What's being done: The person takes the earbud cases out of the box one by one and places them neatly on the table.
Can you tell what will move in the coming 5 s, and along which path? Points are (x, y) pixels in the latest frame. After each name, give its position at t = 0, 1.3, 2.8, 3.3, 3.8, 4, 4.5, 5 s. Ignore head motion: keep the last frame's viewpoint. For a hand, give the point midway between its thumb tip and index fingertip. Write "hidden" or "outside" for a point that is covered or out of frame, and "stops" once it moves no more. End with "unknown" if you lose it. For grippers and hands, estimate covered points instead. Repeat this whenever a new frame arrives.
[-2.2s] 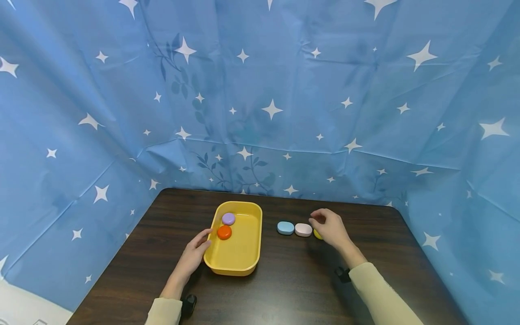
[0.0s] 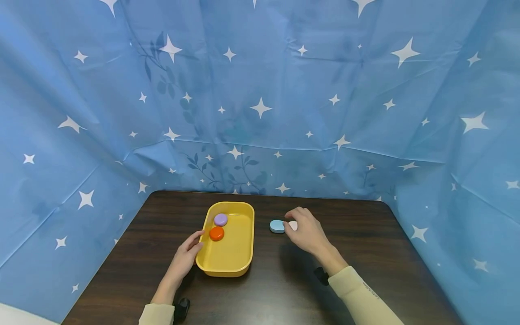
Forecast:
right hand: (288, 223) (265, 221) (242, 225) (234, 222) (226, 217) (224, 216) (218, 212) (215, 214)

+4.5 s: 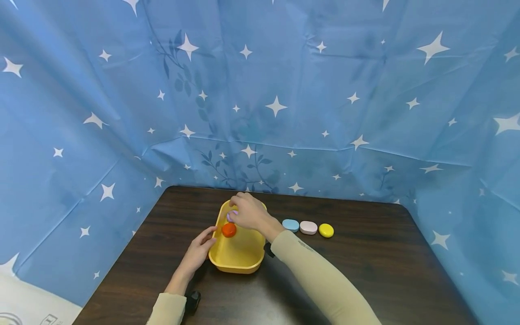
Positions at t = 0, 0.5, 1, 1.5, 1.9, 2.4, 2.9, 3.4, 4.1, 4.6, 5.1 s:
right hand: (233, 210) (229, 211) (227, 216) (227, 222) (228, 224) (228, 227) (230, 233) (228, 235) (229, 234) (228, 230) (228, 226)

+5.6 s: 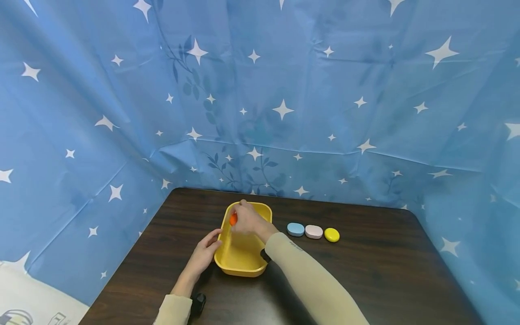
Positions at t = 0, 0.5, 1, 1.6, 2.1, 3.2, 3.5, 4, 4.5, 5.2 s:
round orange earbud case: (233, 219) (235, 217) (243, 215) (249, 215) (256, 217) (270, 223) (274, 225) (279, 226) (283, 230) (288, 234)
right hand: (235, 224) (237, 220) (240, 217) (248, 216) (254, 218) (268, 225) (272, 226) (277, 228) (282, 231) (287, 235)

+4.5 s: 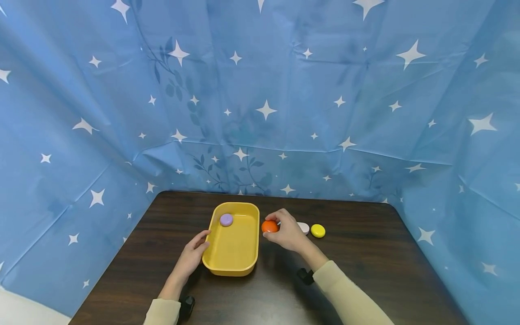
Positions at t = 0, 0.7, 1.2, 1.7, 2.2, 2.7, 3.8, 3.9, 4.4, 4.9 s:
round orange earbud case: (270, 227) (275, 231) (282, 233) (290, 232) (297, 232) (303, 229) (318, 227) (319, 227) (325, 226) (331, 226)
right hand: (268, 229) (273, 232) (281, 234) (289, 234) (296, 233) (302, 230) (319, 227) (320, 226) (326, 226) (332, 227)

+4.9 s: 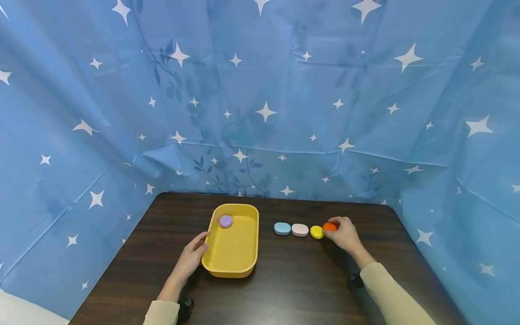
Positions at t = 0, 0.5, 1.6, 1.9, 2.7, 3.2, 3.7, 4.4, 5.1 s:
right hand: (331, 228) (335, 229) (334, 233) (334, 232) (336, 225) (333, 221) (324, 220) (309, 219) (296, 217)

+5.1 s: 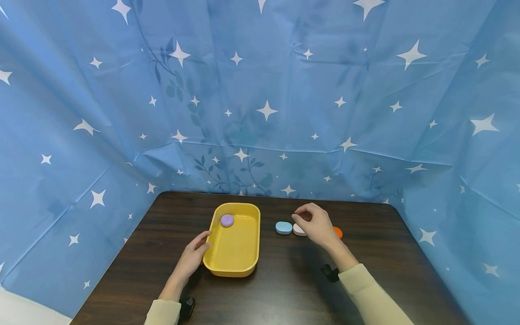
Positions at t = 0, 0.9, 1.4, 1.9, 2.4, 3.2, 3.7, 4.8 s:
right hand: (298, 217) (285, 214) (280, 212) (274, 213) (270, 212) (260, 213) (254, 214) (239, 214)

